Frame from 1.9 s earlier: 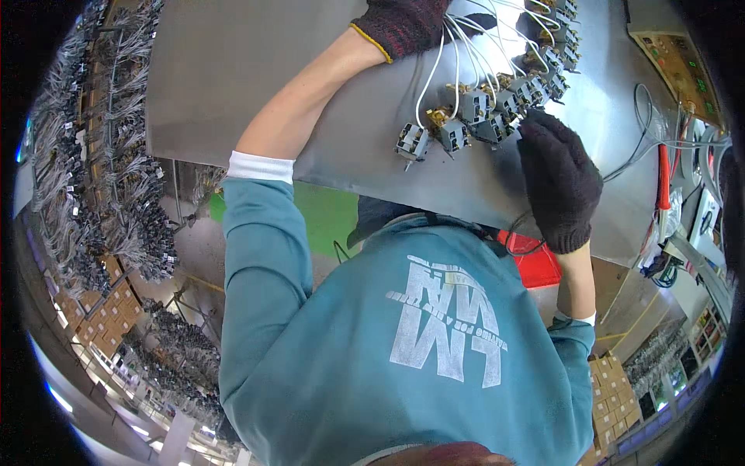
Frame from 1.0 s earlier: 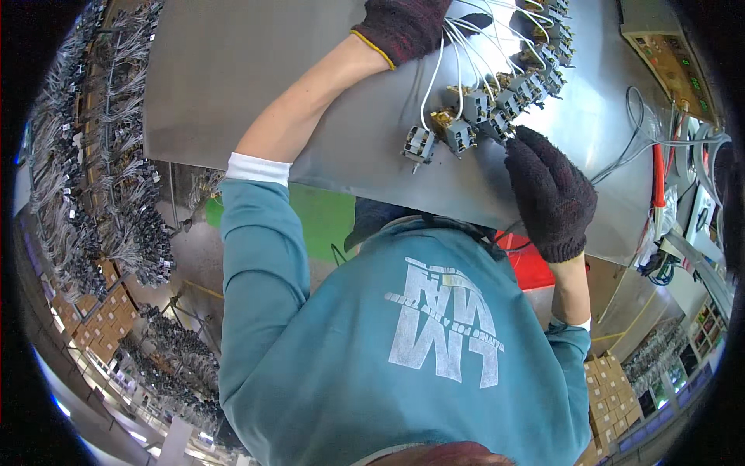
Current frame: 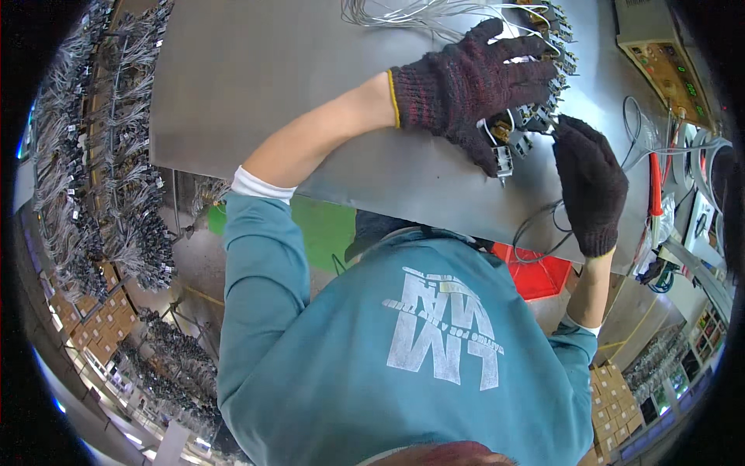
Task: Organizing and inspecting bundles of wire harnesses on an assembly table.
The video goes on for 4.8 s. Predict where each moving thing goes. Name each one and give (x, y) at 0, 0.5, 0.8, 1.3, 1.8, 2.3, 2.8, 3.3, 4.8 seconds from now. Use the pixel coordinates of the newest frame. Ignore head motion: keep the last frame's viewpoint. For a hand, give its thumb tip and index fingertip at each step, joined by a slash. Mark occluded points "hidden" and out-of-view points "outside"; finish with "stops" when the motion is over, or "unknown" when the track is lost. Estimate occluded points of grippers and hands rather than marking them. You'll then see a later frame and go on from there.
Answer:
bundle of white wire harnesses with metal switches: (538, 72) (540, 72) (542, 71) (543, 70) (543, 71) (545, 71) (542, 68) (536, 65) (525, 33)
test probe with gray cable: (554, 126) (540, 121) (532, 125) (529, 123) (534, 149) (541, 154) (538, 147) (542, 155) (596, 136)
left hand: (487, 163)/(553, 99) (490, 165)/(550, 106) (490, 164)/(545, 104) (489, 159)/(548, 100) (496, 164)/(545, 82) (503, 167)/(550, 84) (503, 143)/(539, 70) (520, 147)/(537, 65) (500, 75)/(510, 8)
right hand: (559, 151)/(557, 127) (550, 150)/(543, 127) (547, 151)/(540, 128) (545, 154)/(533, 129) (546, 174)/(543, 152) (549, 178)/(549, 154) (550, 170)/(545, 147) (546, 177)/(547, 157) (607, 167)/(609, 153)

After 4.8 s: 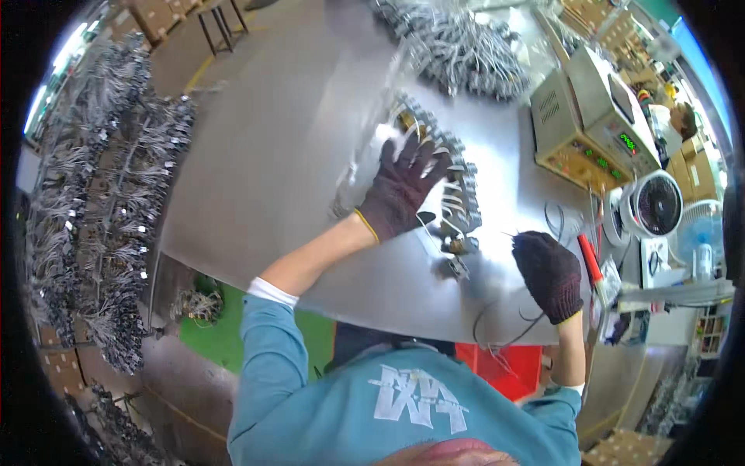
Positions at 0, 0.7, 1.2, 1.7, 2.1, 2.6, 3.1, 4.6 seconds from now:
bundle of white wire harnesses with metal switches: (448, 181) (444, 182) (427, 256) (449, 183) (450, 54) stops
test probe with gray cable: (514, 238) (500, 198) (507, 223) (513, 248) (513, 248) (513, 248) hidden hidden
left hand: (436, 212)/(441, 161) (409, 172)/(409, 153) (440, 209)/(447, 201) (402, 154)/(413, 134) (390, 169)/(398, 151) (383, 176)/(388, 169) (399, 175)/(401, 167) (278, 249)/(267, 242)
right hand: (519, 256)/(519, 245) (498, 223)/(504, 201) (438, 222)/(449, 201) (442, 133)/(462, 139) (433, 111)/(434, 79) (439, 85)/(457, 57) (418, 112)/(425, 82) (214, 237)/(202, 220)

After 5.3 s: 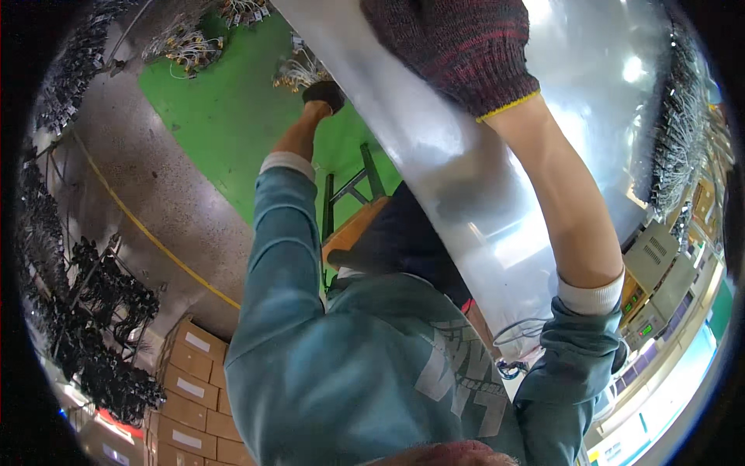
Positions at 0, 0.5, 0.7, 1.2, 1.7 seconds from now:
bundle of wire harnesses with brass fittings: (303, 72) (307, 115) (305, 117) (345, 143) (340, 280)
left hand: (340, 92)/(338, 90) (318, 121)/(306, 115) (312, 126)/(300, 113) (313, 152)/(314, 148) (254, 211)/(262, 205)
right hand: outside outside outside outside (389, 8)/outside

